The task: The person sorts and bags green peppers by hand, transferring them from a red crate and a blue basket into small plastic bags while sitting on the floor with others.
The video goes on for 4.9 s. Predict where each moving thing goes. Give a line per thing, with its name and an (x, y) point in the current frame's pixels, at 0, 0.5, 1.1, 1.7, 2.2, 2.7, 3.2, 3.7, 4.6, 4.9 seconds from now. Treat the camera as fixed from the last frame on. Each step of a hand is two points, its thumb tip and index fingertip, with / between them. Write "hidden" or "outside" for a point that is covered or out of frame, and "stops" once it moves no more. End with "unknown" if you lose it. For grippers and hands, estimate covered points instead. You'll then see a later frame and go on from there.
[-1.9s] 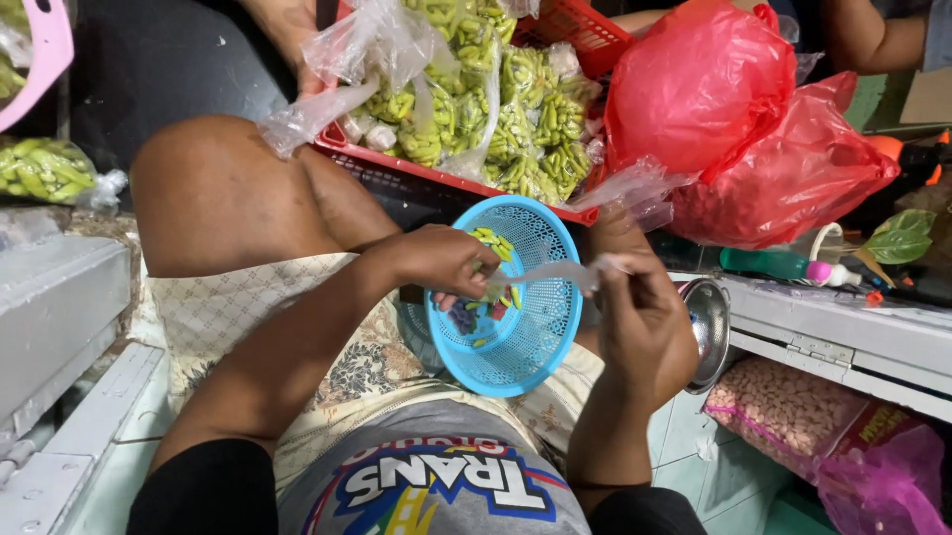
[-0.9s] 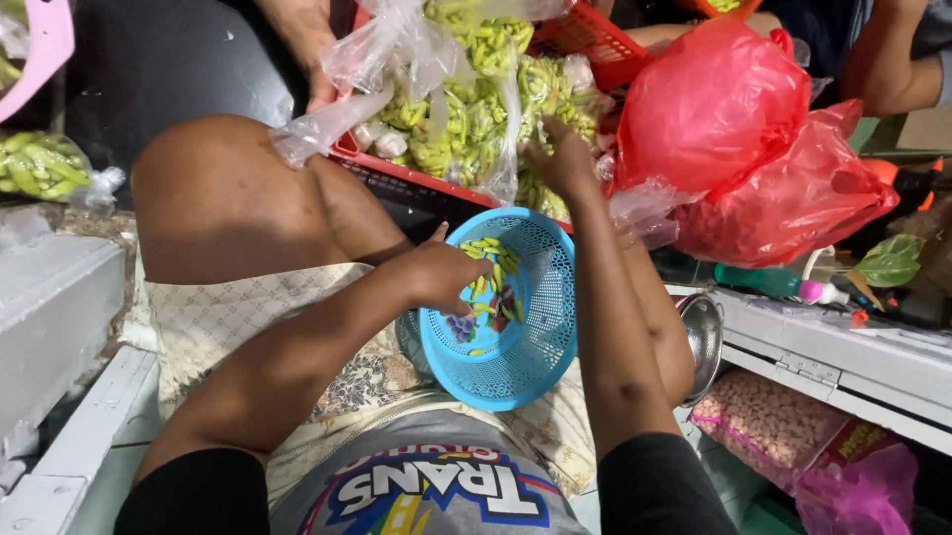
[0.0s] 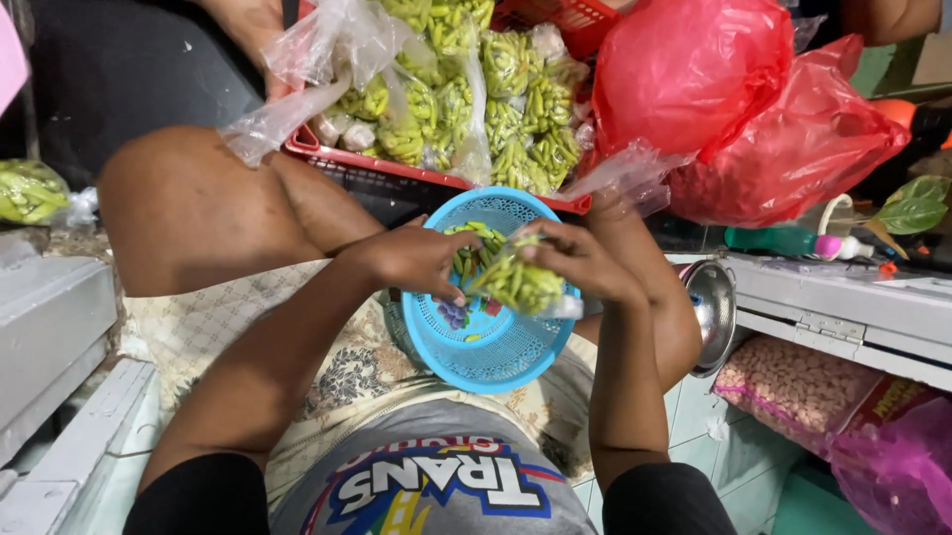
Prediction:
small bag of green peppers: (521, 279) (472, 275) (468, 277) (468, 282) (466, 277) (474, 282) (602, 260) (455, 15) hidden hidden
small bag of green peppers: hidden hidden hidden hidden (510, 58) (510, 58) (510, 58) (510, 58) (523, 247) (480, 280)
left hand: (459, 296)/(474, 239) (452, 305)/(474, 241) (449, 302)/(467, 263) (443, 301)/(478, 264) (440, 300)/(455, 278) (448, 303)/(471, 273) (448, 306)/(466, 270) (442, 311)/(464, 272) (448, 286)/(461, 243) (451, 279)/(468, 241)
right hand: (522, 254)/(515, 233) (493, 261)/(493, 220) (511, 279)/(514, 264) (548, 312)/(552, 278) (519, 310)/(532, 253) (597, 340)/(590, 326) (725, 212)/(714, 206) (537, 38)/(537, 13) (547, 234)/(543, 206) (485, 293)/(489, 253)

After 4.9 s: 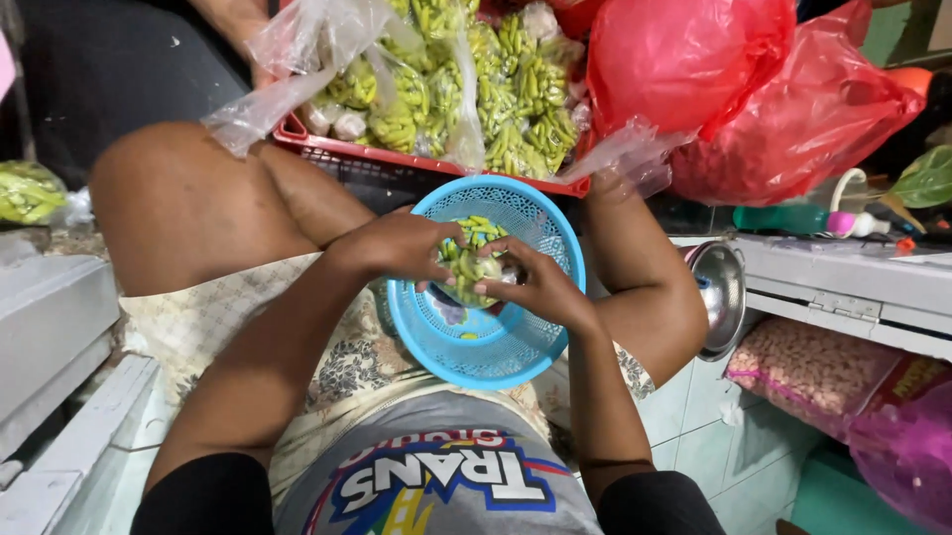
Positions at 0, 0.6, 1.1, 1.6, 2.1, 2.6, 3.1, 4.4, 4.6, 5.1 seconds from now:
small bag of green peppers: (476, 276) (464, 270) (452, 279) (461, 283) (462, 285) (522, 189) hidden hidden hidden hidden
small bag of green peppers: hidden hidden hidden hidden hidden hidden hidden (480, 256) (487, 261) (457, 274)
left hand: (445, 277)/(462, 238) (447, 290)/(459, 249) (425, 299)/(435, 282) (440, 300)/(456, 270) (442, 305)/(458, 271) (445, 294)/(456, 230) (441, 283)/(457, 245) (432, 262)/(458, 224) (430, 264)/(462, 237) (429, 264)/(447, 229)
right hand: (481, 290)/(483, 250) (488, 257)/(493, 247) (557, 282)/(582, 217) (537, 255)/(543, 248) (475, 306)/(514, 226) (553, 176)/(556, 167) (533, 95)/(546, 70) (529, 267)/(517, 269) (539, 275)/(527, 281) (479, 285)/(481, 257)

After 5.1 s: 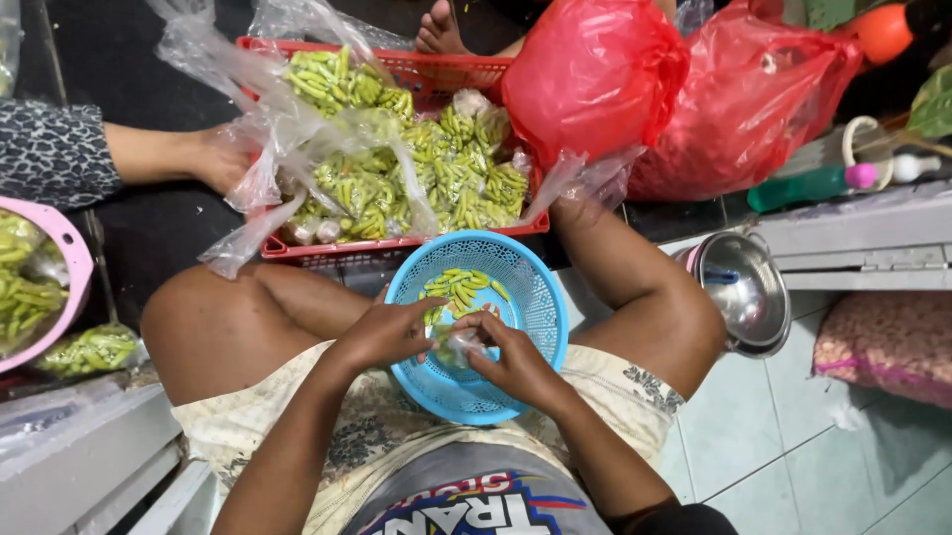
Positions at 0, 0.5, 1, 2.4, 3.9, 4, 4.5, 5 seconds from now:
blue plastic basket: (476, 327) (476, 327) (480, 329) (468, 341) (436, 346) (437, 346) (405, 345) (366, 342)
small bag of green peppers: (454, 346) (442, 351) (430, 358) (421, 394) (399, 431) (403, 424) (366, 425) (334, 419)
left hand: (431, 342)/(444, 306) (427, 348)/(445, 346) (435, 352)/(429, 355) (412, 393)/(410, 388) (390, 437)/(391, 435) (370, 444)/(391, 421) (343, 440)/(354, 438) (321, 459)/(329, 415)
right hand: (469, 352)/(463, 326) (471, 335)/(468, 310) (538, 307)/(553, 260) (564, 385)/(584, 326) (584, 357)/(592, 303) (580, 290)/(562, 270) (429, 228)/(432, 235) (388, 229)/(386, 239)

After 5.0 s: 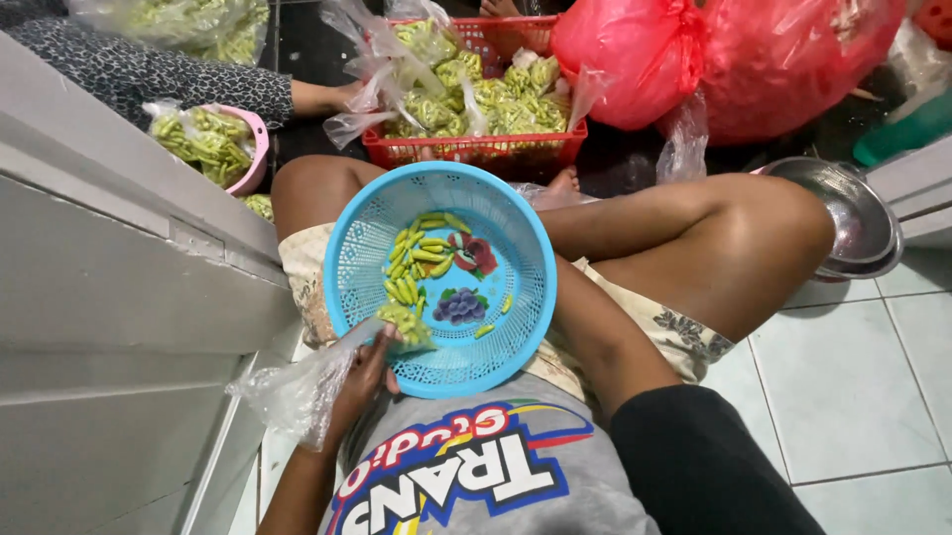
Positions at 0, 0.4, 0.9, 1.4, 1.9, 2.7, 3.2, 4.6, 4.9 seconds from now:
blue plastic basket: (440, 279) (429, 281) (456, 293) (483, 300) (482, 294) (484, 296) (482, 277) (486, 244) (486, 244)
small bag of green peppers: (403, 327) (398, 331) (421, 332) (441, 336) (446, 335) (454, 347) (450, 324) (468, 275) (418, 141)
left hand: (392, 360)/(398, 322) (379, 332)/(390, 341) (393, 334)/(410, 341) (433, 338)/(442, 346) (440, 329)/(448, 339) (447, 332)/(456, 343) (445, 320)/(455, 325) (466, 322)/(455, 255) (415, 244)/(420, 228)
right hand: (449, 165)/(452, 181) (473, 192)/(468, 206) (496, 179)/(485, 188) (555, 275)/(555, 225) (571, 270)/(562, 221) (572, 275)/(562, 224) (570, 258)/(569, 211) (464, 284)/(415, 236) (443, 141)/(417, 80)

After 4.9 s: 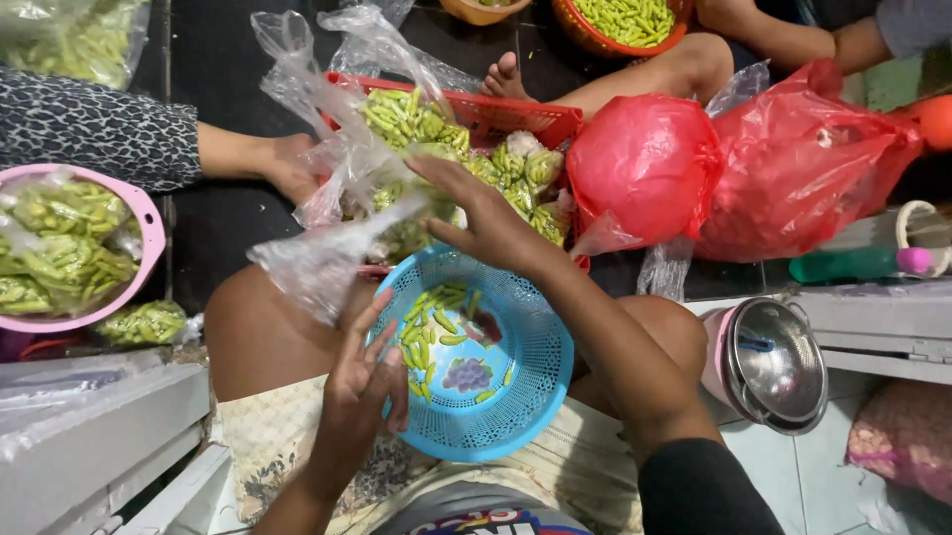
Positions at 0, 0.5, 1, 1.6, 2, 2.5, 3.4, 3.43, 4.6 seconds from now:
small bag of green peppers: hidden (549, 211) (543, 193) (473, 351) (427, 305) (340, 225) (340, 225) (340, 225) hidden
small bag of green peppers: hidden hidden hidden hidden hidden hidden (484, 161) (471, 183) (360, 194)
left hand: (397, 359)/(399, 331) (425, 368)/(443, 368) (456, 382)/(455, 337) (485, 394)/(491, 393) (450, 351)/(466, 338) (380, 313)/(349, 244) (411, 324)/(389, 256) (416, 323)/(392, 255) (419, 342)/(391, 248)
right hand: (430, 225)/(413, 157) (550, 201)/(551, 194) (585, 235)/(579, 209) (519, 389)/(506, 379) (566, 327)/(579, 330) (491, 123)/(488, 98) (527, 175)/(521, 166) (522, 191)/(514, 183) (460, 142)/(449, 98)

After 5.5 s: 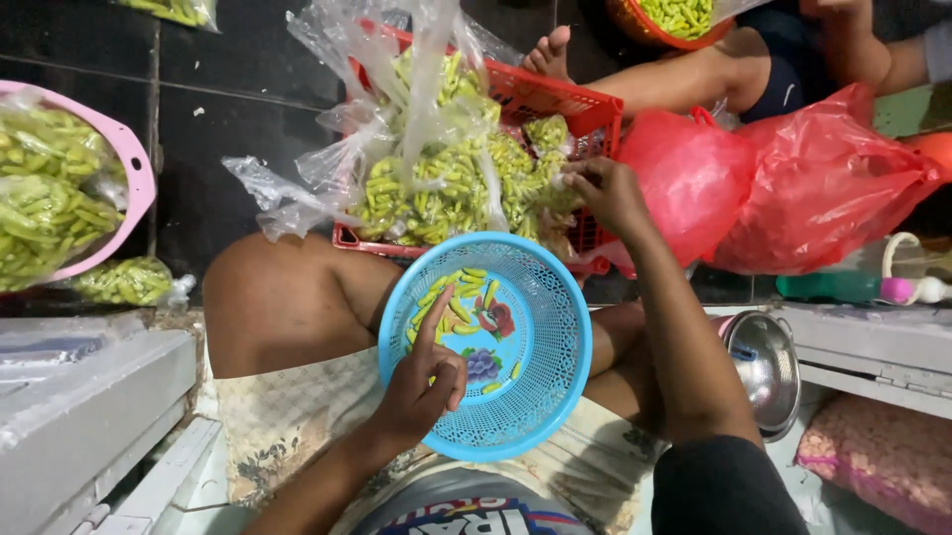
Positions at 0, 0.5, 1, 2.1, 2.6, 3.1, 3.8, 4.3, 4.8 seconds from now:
small bag of green peppers: (550, 184) (488, 383) (523, 368) hidden hidden hidden hidden hidden hidden
small bag of green peppers: hidden hidden hidden (548, 183) (514, 340) (501, 381) (485, 382) hidden hidden
left hand: (453, 365)/(450, 290) (482, 392)/(492, 358) (470, 396)/(460, 321) (483, 390)/(506, 356) (488, 393)/(487, 344) (480, 404)/(490, 346) (492, 413)/(487, 344) (486, 418)/(459, 338) (476, 401)/(465, 318)
right hand: (572, 182)/(573, 173) (505, 390)/(495, 382) (726, 361)/(742, 355) (550, 197)/(566, 179) (547, 337)/(536, 296) (523, 377)/(529, 374) (665, 366)/(697, 369) (571, 87)/(572, 69) (567, 149)/(567, 146)

